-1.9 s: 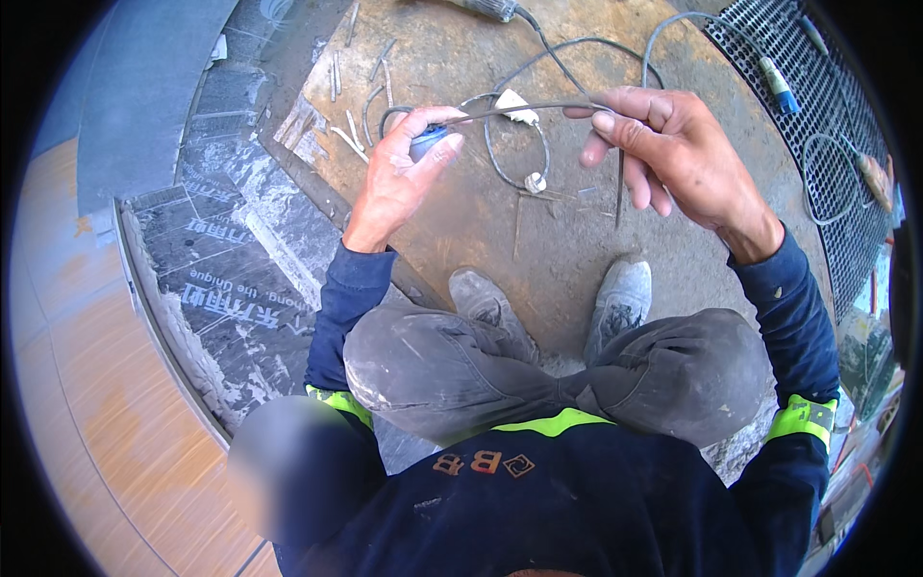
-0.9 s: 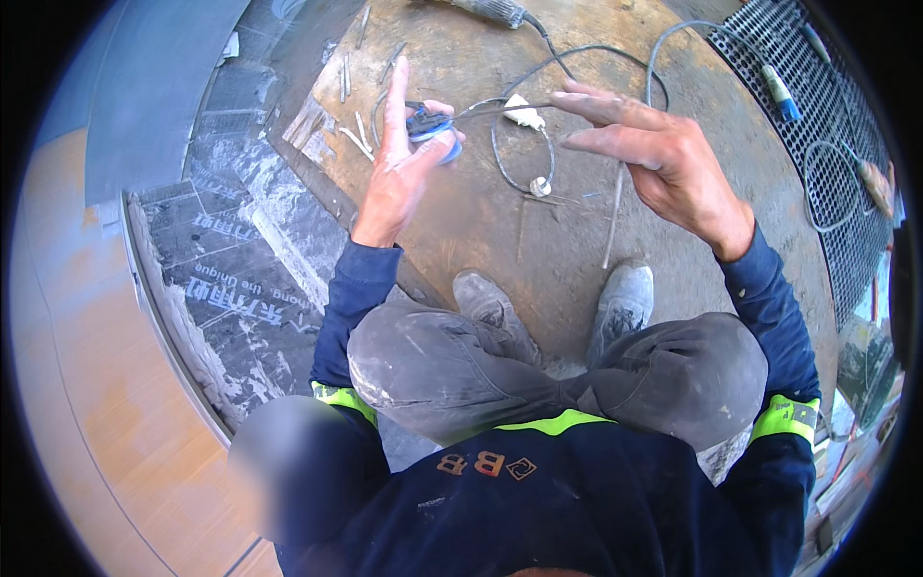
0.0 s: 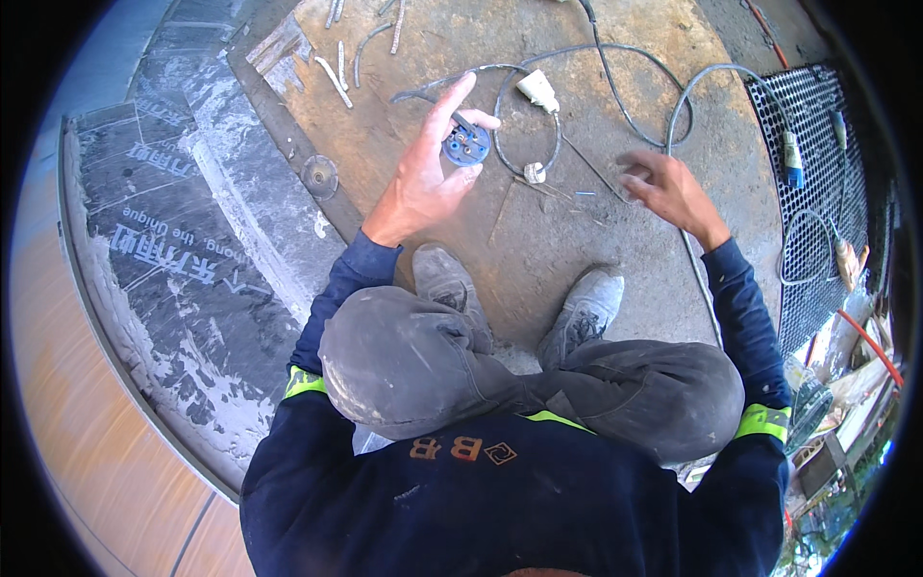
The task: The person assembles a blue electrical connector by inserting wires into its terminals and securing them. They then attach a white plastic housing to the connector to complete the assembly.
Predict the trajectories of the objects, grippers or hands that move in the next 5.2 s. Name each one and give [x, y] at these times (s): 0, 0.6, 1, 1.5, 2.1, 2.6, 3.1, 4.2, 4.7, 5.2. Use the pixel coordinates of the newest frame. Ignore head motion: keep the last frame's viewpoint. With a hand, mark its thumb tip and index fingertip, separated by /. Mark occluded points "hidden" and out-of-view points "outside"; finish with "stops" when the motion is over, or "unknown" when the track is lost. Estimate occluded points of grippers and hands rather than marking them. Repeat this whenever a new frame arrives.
blue electrical connector: [466, 143] [484, 134] [489, 128] [497, 122] [485, 128] [486, 124] [479, 97] [476, 91] [486, 73] [485, 81]
gray power cable: [498, 66] [482, 66] [496, 69] [499, 83] [513, 165] stops
left hand: [472, 167]/[462, 78] [463, 151]/[468, 99] [456, 140]/[466, 116] [475, 131]/[474, 108] [476, 115]/[481, 100] [471, 111]/[476, 95] [466, 105]/[468, 88] [467, 114]/[474, 111] [485, 107]/[481, 103] [470, 110]/[470, 101]
right hand: [623, 181]/[624, 162] [499, 163]/[488, 113] [506, 157]/[494, 108] [502, 141]/[508, 98] [503, 118]/[488, 107] [498, 122]/[501, 105] [495, 110]/[495, 104] [501, 121]/[494, 113] [499, 102]/[492, 103] [495, 118]/[493, 101]

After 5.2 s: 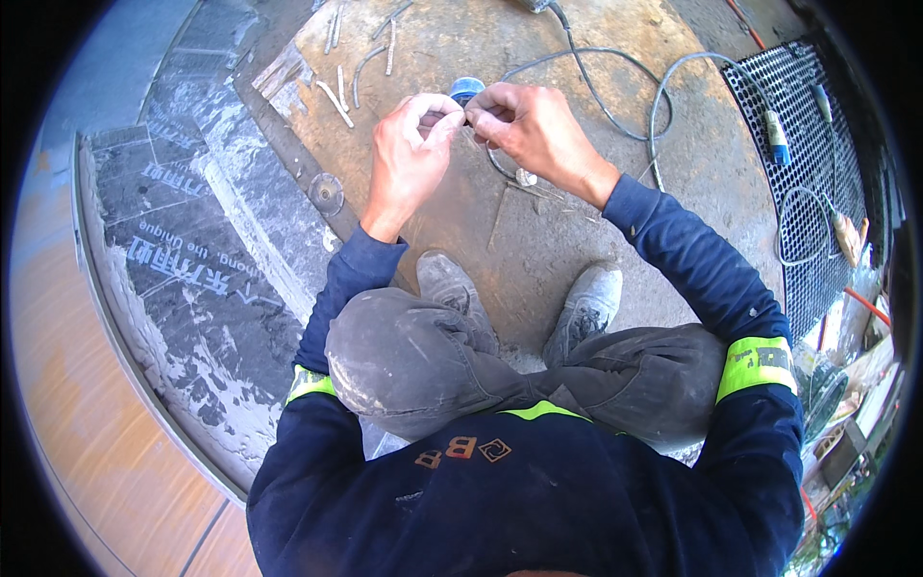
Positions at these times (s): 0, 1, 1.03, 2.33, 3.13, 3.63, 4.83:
blue electrical connector: [466, 91] [459, 105] [460, 107] [463, 99] [468, 125] [473, 127] [466, 106]

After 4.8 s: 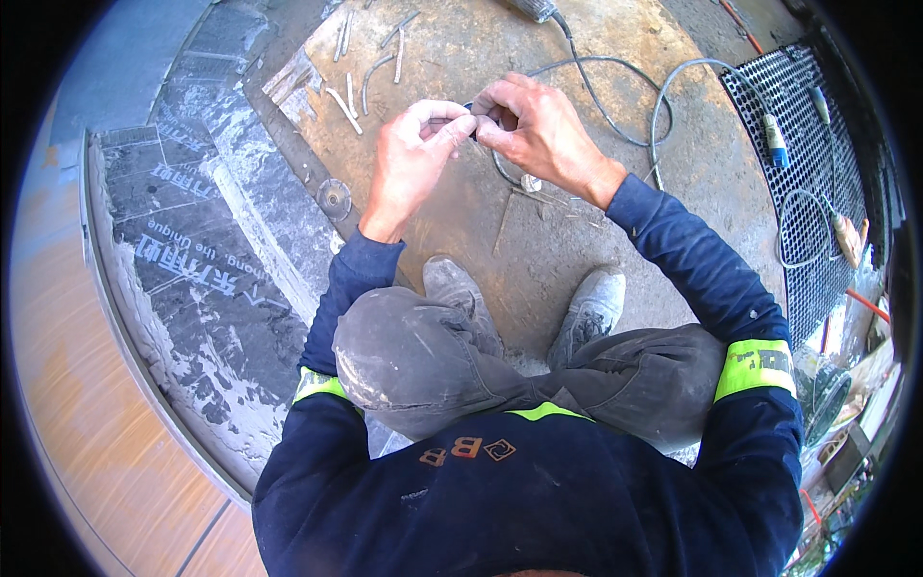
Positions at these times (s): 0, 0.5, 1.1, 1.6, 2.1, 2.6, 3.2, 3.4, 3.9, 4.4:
blue electrical connector: [473, 113] [483, 147] [484, 160] [490, 166] [521, 187] [488, 117] [489, 130] [490, 132] [487, 136] [480, 110]
gray power cable: [502, 170] [508, 174] [514, 182] [518, 184] [488, 112] [502, 168] stops
left hand: [465, 121]/[464, 115] [471, 118]/[471, 110] [463, 129]/[459, 126] [469, 125]/[468, 116] [480, 154]/[480, 143] [460, 130]/[460, 118] [462, 126]/[460, 111] [461, 125]/[451, 99] [462, 132]/[452, 104] [471, 136]/[464, 100]
right hand: [481, 131]/[486, 114] [482, 126]/[493, 104] [482, 134]/[479, 118] [480, 137]/[499, 122] [543, 89]/[558, 90] [487, 132]/[482, 98] [493, 123]/[487, 109] [491, 119]/[488, 108] [493, 128]/[486, 111] [493, 119]/[486, 103]

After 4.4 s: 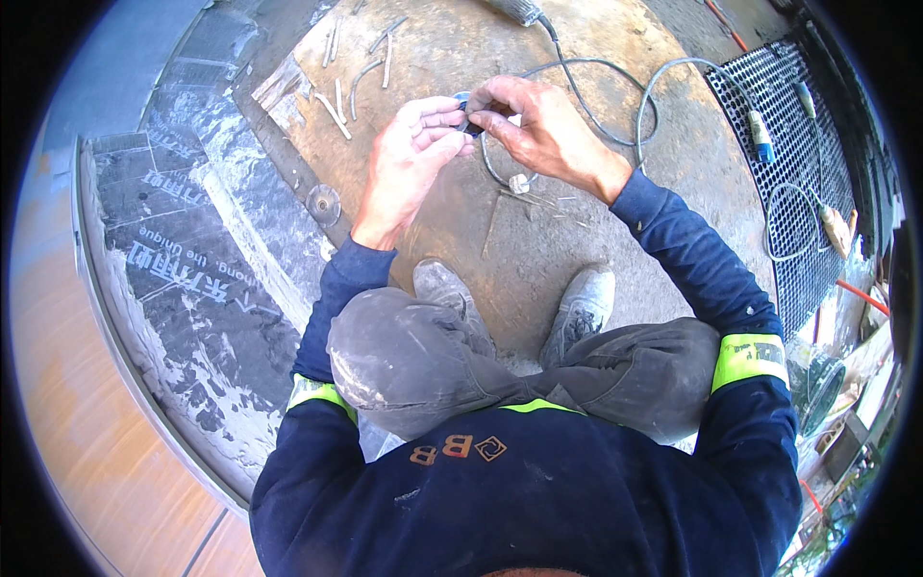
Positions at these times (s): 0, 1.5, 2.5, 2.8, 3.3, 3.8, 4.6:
gray power cable: [492, 172] [487, 171] [489, 165] [433, 191] [499, 175] stops
left hand: [460, 138]/[453, 104] [449, 116]/[449, 111] [436, 121]/[439, 112] [432, 119]/[441, 106] [450, 124]/[450, 102] [449, 133]/[448, 120] [443, 137]/[447, 126]
right hand: [481, 121]/[474, 106] [471, 125]/[466, 117] [496, 90]/[493, 81] [480, 120]/[471, 91] [470, 118]/[472, 123] [471, 123]/[466, 126] [471, 127]/[462, 121]

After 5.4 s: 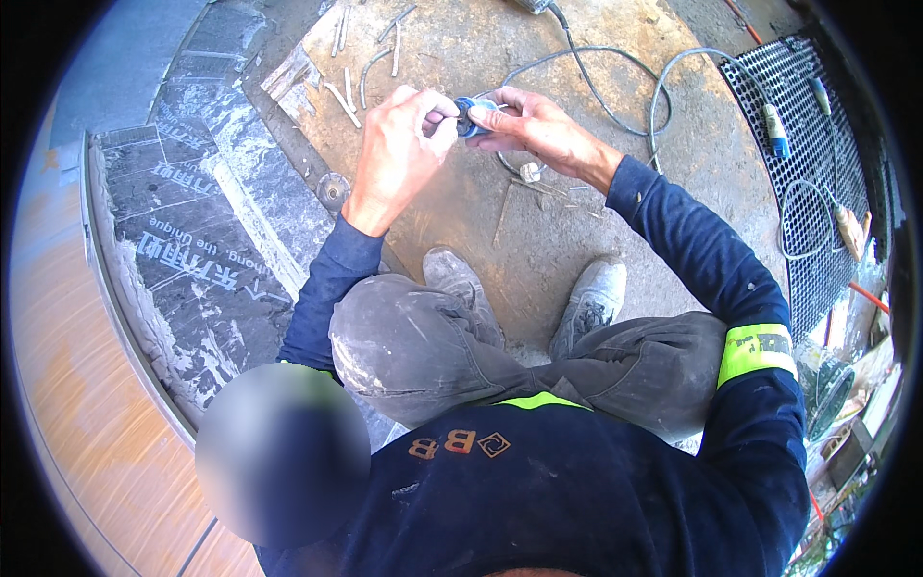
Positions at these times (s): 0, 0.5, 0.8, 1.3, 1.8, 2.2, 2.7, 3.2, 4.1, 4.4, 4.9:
blue electrical connector: [475, 117] [478, 120] [479, 122] [476, 116] [477, 115] [479, 105] [469, 102] [472, 113] [433, 93] [423, 94] [393, 91]
gray power cable: [506, 163] [506, 164] [507, 165] [507, 164] [508, 164] [507, 161] [509, 162] [511, 164] [381, 130] [369, 122] [457, 130]
left hand: [449, 123]/[448, 109] [455, 129]/[450, 117] [455, 128]/[453, 113] [450, 125]/[450, 109] [450, 119]/[446, 111] [455, 115]/[457, 90] [464, 114]/[464, 79] [441, 113]/[459, 93] [436, 126]/[409, 76] [419, 132]/[388, 80] [390, 117]/[358, 67]
right hand: [476, 112]/[472, 112] [473, 119]/[477, 115] [477, 116]/[477, 117] [475, 109]/[475, 113] [476, 112]/[480, 111] [484, 92]/[477, 105] [483, 86]/[465, 109] [478, 94]/[473, 116] [452, 103]/[460, 108] [439, 112]/[459, 109] [526, 80]/[515, 86]

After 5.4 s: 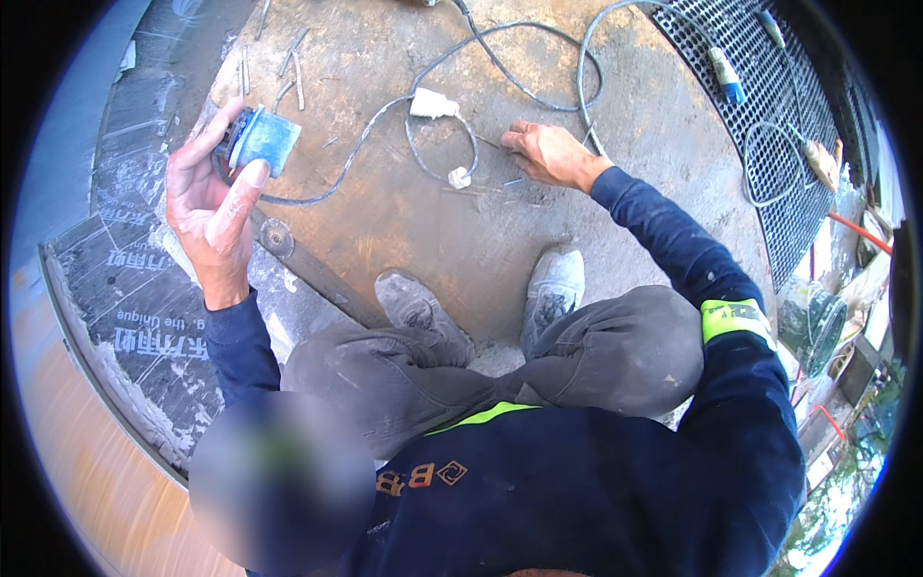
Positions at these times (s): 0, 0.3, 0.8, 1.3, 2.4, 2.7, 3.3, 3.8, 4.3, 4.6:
blue electrical connector: [263, 141] [232, 141] [254, 94] [178, 84] [185, 293] [174, 306] [173, 318] [179, 314] [184, 306] [185, 302]
gray power cable: [353, 151] [358, 127] [339, 56] [376, 7] [205, 355] [185, 372] [193, 392] hidden hidden hidden
left hand: [250, 171]/[218, 124] [220, 162]/[195, 121] [257, 127]/[221, 60] [173, 169]/[130, 47] [184, 330]/[152, 291] [150, 342]/[135, 306] [145, 350]/[129, 324] [158, 346]/[138, 319] [175, 340]/[141, 305] [184, 338]/[147, 301]
right hand: [525, 155]/[513, 142] [603, 109]/[604, 96] [564, 180]/[555, 170] [586, 182]/[573, 160] [213, 330]/[186, 240] [211, 332]/[179, 254] [209, 336]/[173, 262] [215, 336]/[188, 256] [214, 330]/[198, 247] [216, 319]/[198, 236]

